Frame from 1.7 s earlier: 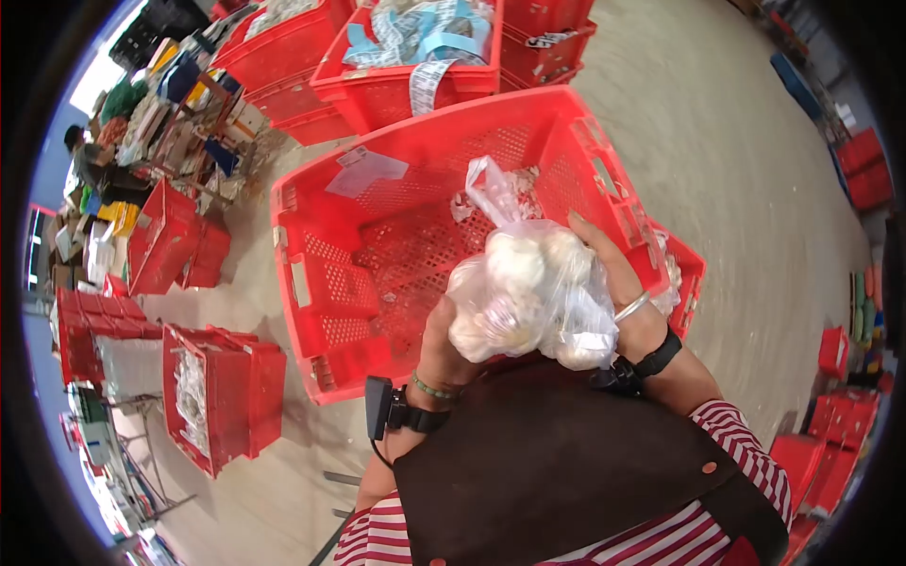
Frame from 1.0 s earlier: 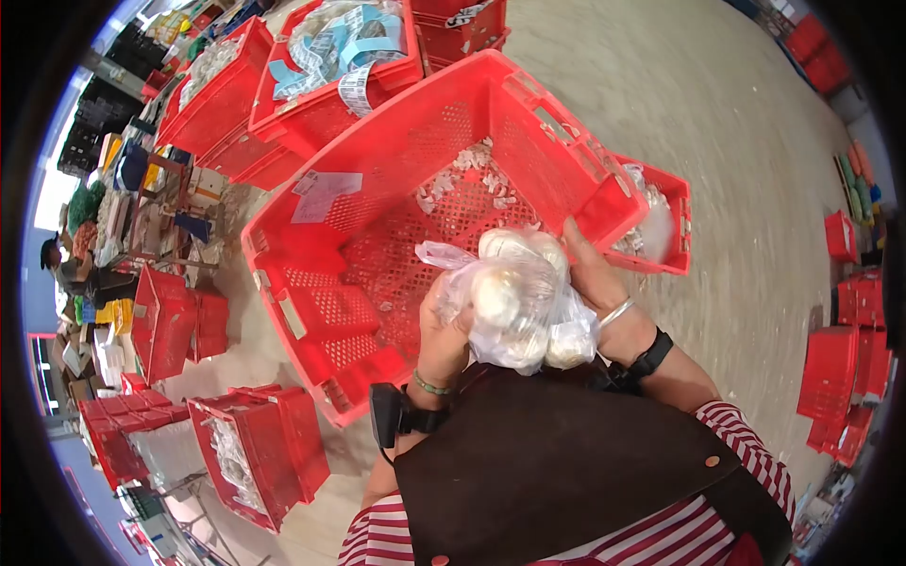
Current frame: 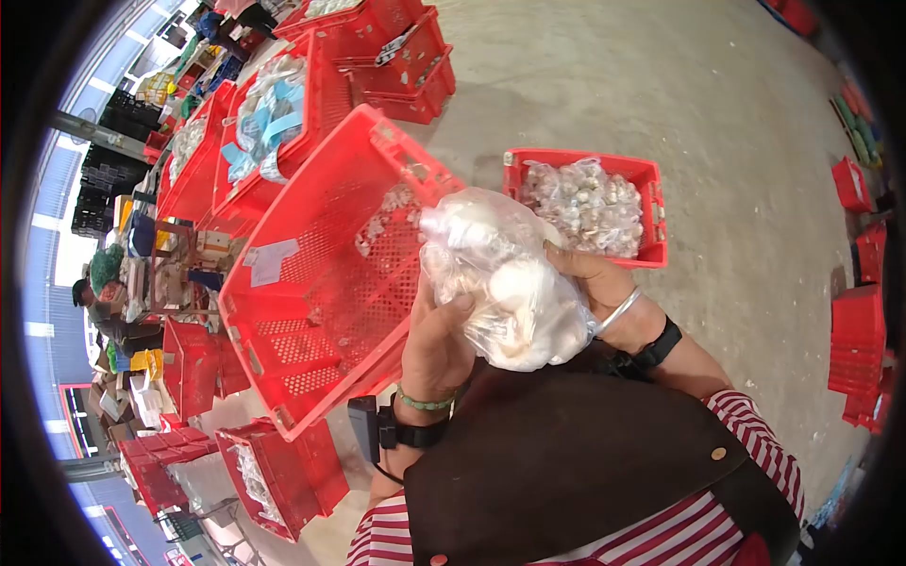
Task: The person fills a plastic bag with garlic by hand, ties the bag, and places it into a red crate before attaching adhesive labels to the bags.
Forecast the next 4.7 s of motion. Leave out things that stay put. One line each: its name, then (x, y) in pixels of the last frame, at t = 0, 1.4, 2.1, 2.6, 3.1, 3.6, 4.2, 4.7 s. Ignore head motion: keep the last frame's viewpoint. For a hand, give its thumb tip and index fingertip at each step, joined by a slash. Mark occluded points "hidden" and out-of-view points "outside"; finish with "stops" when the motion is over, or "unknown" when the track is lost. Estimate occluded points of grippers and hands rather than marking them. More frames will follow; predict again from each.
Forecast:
clear plastic bag of garlic: (503, 280) (602, 214) (588, 215) (580, 215) (590, 223) (590, 223) hidden hidden
red plastic crate with paper tag: (344, 269) (344, 269) (344, 269) (344, 269) (362, 265) (366, 282) (447, 235) (649, 190)
left hand: (462, 291)/(465, 240) (518, 188)/(486, 166) unknown
right hand: (549, 248)/(514, 240) (592, 221)/(601, 203) unknown

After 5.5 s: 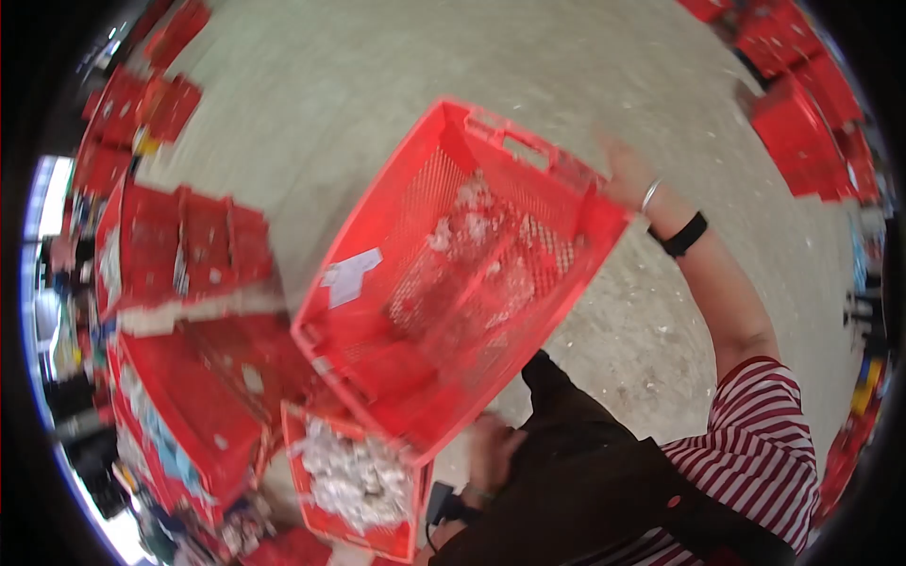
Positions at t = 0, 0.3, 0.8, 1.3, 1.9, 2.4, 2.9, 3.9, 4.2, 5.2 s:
red plastic crate with paper tag: (460, 276) (463, 280) (471, 281) (461, 276) (459, 282) (433, 279) (442, 277) (447, 277) (450, 273) (431, 271)
left hand: (495, 425)/(496, 419) (406, 399)/(379, 395) (424, 391)/(409, 381) (457, 414)/(461, 407) (413, 400)/(416, 390) (400, 389)/(404, 381) (440, 385)/(445, 378) (438, 387)/(442, 381) (441, 382)/(449, 377) (397, 522)/(408, 512)
right hand: (599, 173)/(594, 137) (549, 284)/(546, 261) (544, 402)/(546, 405) (591, 289)/(605, 271) (586, 278)/(589, 263) (561, 244)/(558, 230) (568, 222)/(563, 211) (565, 234)/(559, 220) (565, 236)/(559, 222) (500, 382)/(499, 369)

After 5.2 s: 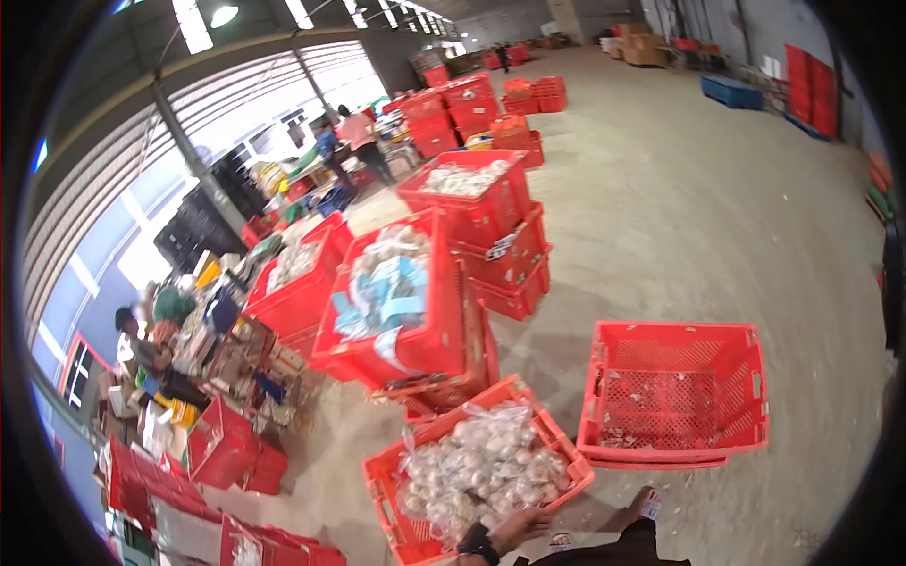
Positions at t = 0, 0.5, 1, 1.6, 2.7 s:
strip of labels on blue backing: (389, 348) (389, 348) (389, 348) (389, 348) (376, 369)
left hand: (539, 510)/(546, 513) outside outside outside outside
right hand: (647, 495)/(650, 489) (666, 511)/(666, 511) (591, 484)/(594, 488) (469, 475)/(483, 455) (376, 385)/(373, 380)

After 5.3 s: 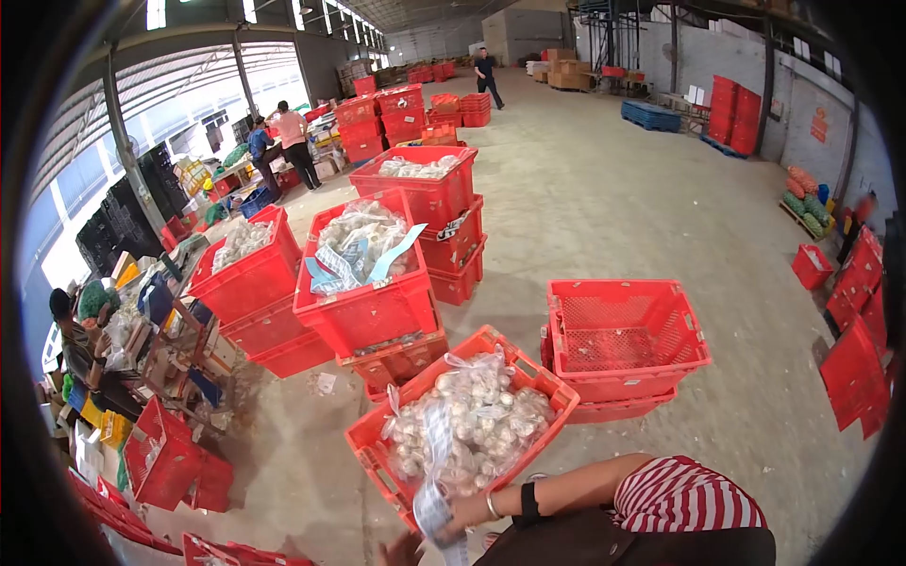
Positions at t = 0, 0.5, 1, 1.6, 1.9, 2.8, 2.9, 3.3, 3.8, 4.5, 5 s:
strip of labels on blue backing: (436, 495) (476, 524) outside outside (448, 534) (442, 477) (438, 483) (434, 499) (424, 510) (466, 515) (479, 492)
clear plastic bag of garlic: (414, 430) (414, 430) (414, 430) (414, 430) (414, 430) (414, 430) (414, 430) (414, 430) (414, 430) (423, 426) (450, 425)
white printed adhesive label: hidden hidden hidden hidden hidden (426, 466) (420, 473) (412, 490) (406, 453) (402, 429) hidden
left hand: (382, 545)/(412, 531) (477, 560)/(484, 550) outside outside (462, 548)/(461, 539) (440, 471)/(443, 468) (435, 474)/(438, 470) (423, 493)/(424, 486) (416, 508)/(420, 504) (486, 521)/(492, 510) (484, 494)/(482, 485)
right hand: (440, 537)/(439, 533) (478, 520)/(454, 496) (448, 505)/(437, 503) (466, 534)/(464, 534) (434, 493)/(428, 511) (447, 457)/(432, 451) (440, 466)/(422, 462) (422, 483)/(412, 480) (412, 450)/(411, 451) (411, 433)/(401, 432) (423, 388)/(413, 385)

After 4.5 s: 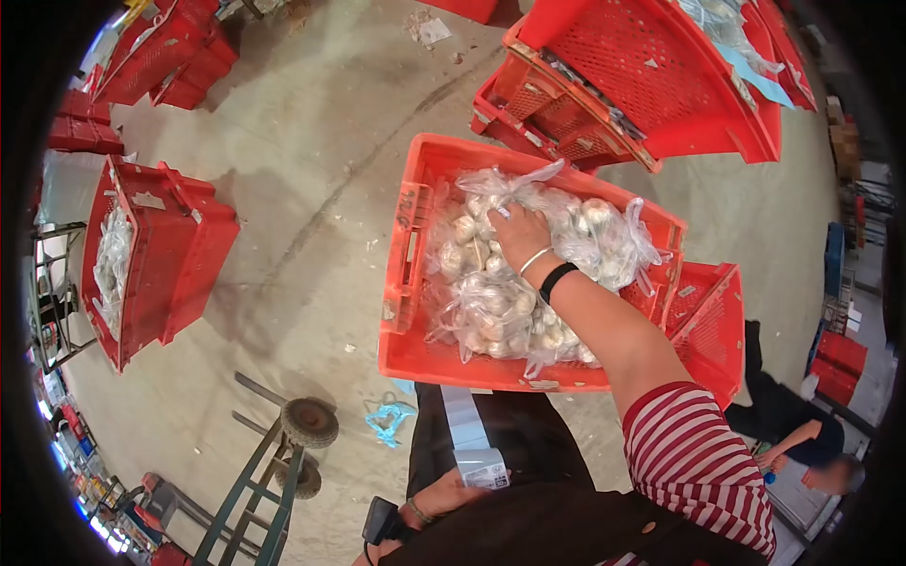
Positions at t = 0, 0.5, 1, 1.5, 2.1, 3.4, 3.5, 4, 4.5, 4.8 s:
strip of labels on blue backing: (477, 456) (525, 455) (575, 472) (539, 452) (642, 483) (504, 450) (524, 431) (540, 439) (529, 461) (513, 479)
clear plastic bag of garlic: (510, 209) (562, 290) (592, 359) (625, 319) (685, 348) stops
white printed adhesive label: hidden hidden hidden hidden (583, 428) (509, 305) stops
white printed adhesive label: hidden hidden hidden hidden hidden (509, 437) (529, 420) (547, 424) (597, 292) (565, 285)
white printed adhesive label: hidden hidden hidden hidden hidden hidden hidden hidden (539, 473) (524, 491)
left hand: (492, 490)/(504, 468) (530, 479)/(534, 454) (571, 485)/(580, 470) (536, 487)/(538, 473) (630, 484)/(633, 469) (505, 462)/(510, 451) (520, 441)/(523, 431) (534, 441)/(537, 427) (524, 481)/(528, 470) (515, 504)/(522, 495)
right hand: (506, 232)/(495, 215) (678, 348)/(659, 294) (739, 435)/(714, 432) (742, 386)/(731, 371) (664, 484)/(678, 468) (533, 393)/(533, 367) (545, 442)/(545, 426) (561, 428)/(562, 417) (600, 303)/(600, 299) (564, 297)/(568, 283)

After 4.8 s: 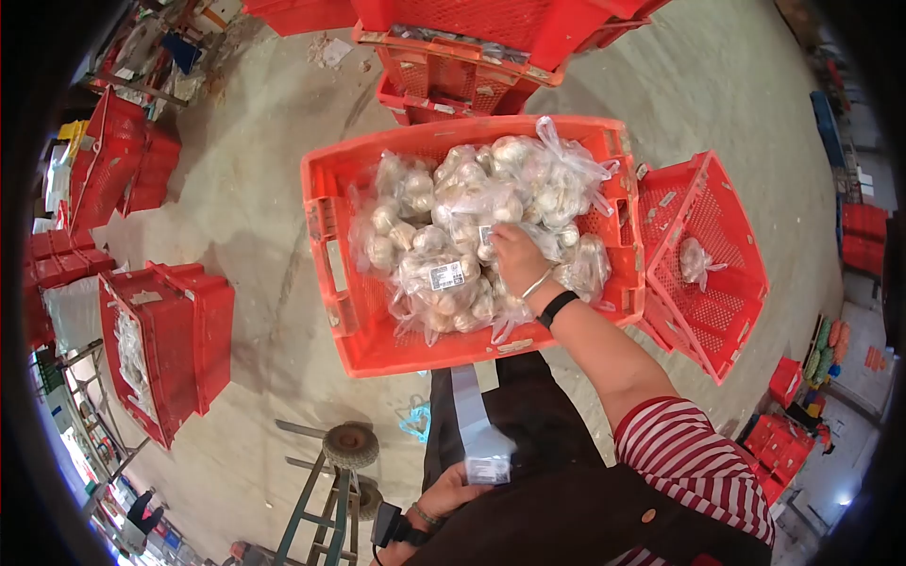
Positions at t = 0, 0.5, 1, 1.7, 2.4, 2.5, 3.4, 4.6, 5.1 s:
strip of labels on blue backing: (486, 456) (497, 364) (549, 405) (534, 415) (526, 400) (525, 396) (552, 373) (544, 425) (544, 370)
clear plastic bag of garlic: (512, 163) (512, 163) (512, 163) (521, 168) (551, 158) (505, 186) (426, 224) stops
white printed adhesive label: (487, 467) (500, 370) (560, 217) (542, 177) (502, 204) (492, 210) (412, 226) stops
white printed adhesive label: hidden hidden (557, 424) (548, 424) (530, 395) (526, 388) (562, 364) (583, 284) (583, 284)
left hand: (492, 482)/(500, 471) (506, 386)/(513, 371) (547, 433)/(553, 422) (553, 452)/(556, 440) (540, 422)/(538, 407) (535, 416)/(534, 401) (559, 394)/(562, 380) (553, 438)/(556, 427) (549, 390)/(555, 372)
right hand: (495, 249)/(492, 233) (523, 378)/(517, 359) (575, 223)/(572, 221) (566, 169)/(566, 141) (559, 174)/(551, 163) (538, 181)/(523, 179) (576, 375)/(573, 359) (584, 324)/(578, 312) (565, 371)/(561, 358)

